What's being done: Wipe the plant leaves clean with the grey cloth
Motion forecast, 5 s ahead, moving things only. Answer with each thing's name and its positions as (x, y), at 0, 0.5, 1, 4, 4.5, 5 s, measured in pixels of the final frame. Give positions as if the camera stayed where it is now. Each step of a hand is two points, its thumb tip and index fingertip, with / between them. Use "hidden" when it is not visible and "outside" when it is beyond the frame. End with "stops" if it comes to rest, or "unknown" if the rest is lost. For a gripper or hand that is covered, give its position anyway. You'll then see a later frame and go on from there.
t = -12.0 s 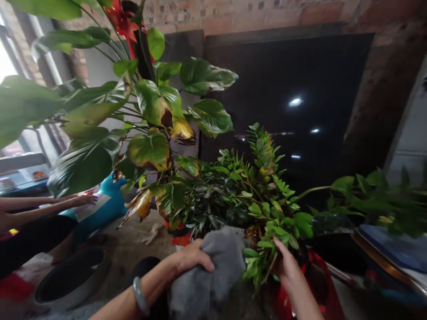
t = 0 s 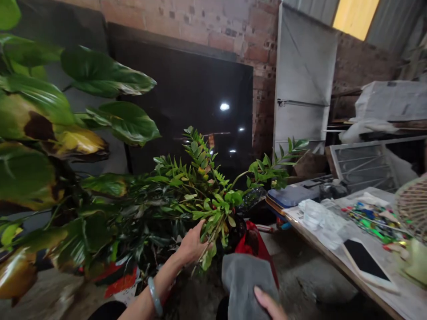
grey cloth: hidden (259, 231) (252, 213) hidden (163, 264) (172, 254)
left hand: (211, 240)/(210, 219) (210, 239)/(214, 242) (186, 255)/(190, 254) (131, 261)/(126, 258) (144, 256)/(133, 258) (138, 263)/(128, 260)

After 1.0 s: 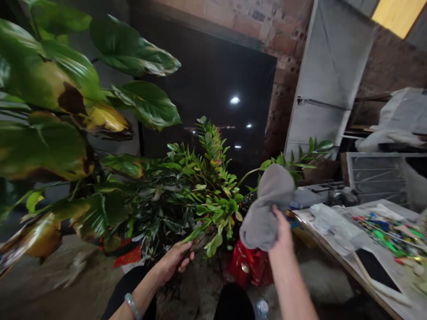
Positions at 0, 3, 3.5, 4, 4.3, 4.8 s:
grey cloth: (267, 208) hidden (178, 245) (185, 236) (195, 224) (201, 205)
left hand: (196, 240)/(198, 238) (144, 238)/(140, 235) (156, 235)/(146, 235) (150, 241)/(141, 237) (138, 230)/(138, 230) (154, 236)/(153, 236)

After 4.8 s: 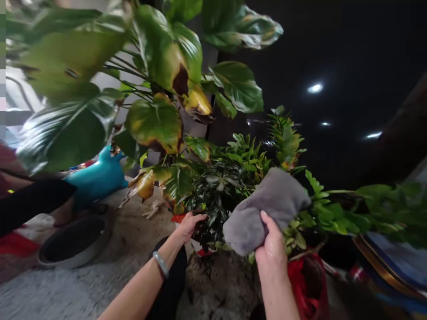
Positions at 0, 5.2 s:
grey cloth: (264, 210) (240, 242)
left hand: (209, 216)/(207, 216) (203, 206)/(202, 208)
right hand: (259, 218)/(261, 216) (243, 232)/(248, 227)

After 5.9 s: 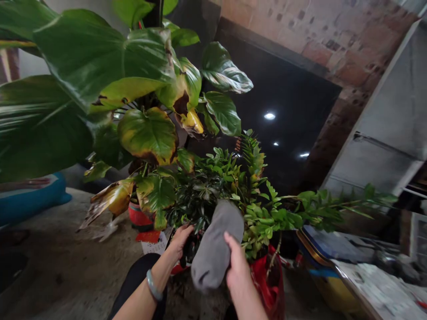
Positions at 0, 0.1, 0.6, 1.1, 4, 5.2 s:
grey cloth: (217, 246) (200, 286) (203, 276) (183, 261) (249, 273) (267, 255)
left hand: (198, 224)/(196, 226) (197, 224)/(194, 226) (186, 220)/(183, 221) unknown
right hand: (225, 232)/(223, 233) (215, 252)/(212, 254) (213, 244)/(211, 247) (190, 243)/(194, 236) (266, 261)/(259, 258) (272, 233)/(268, 230)

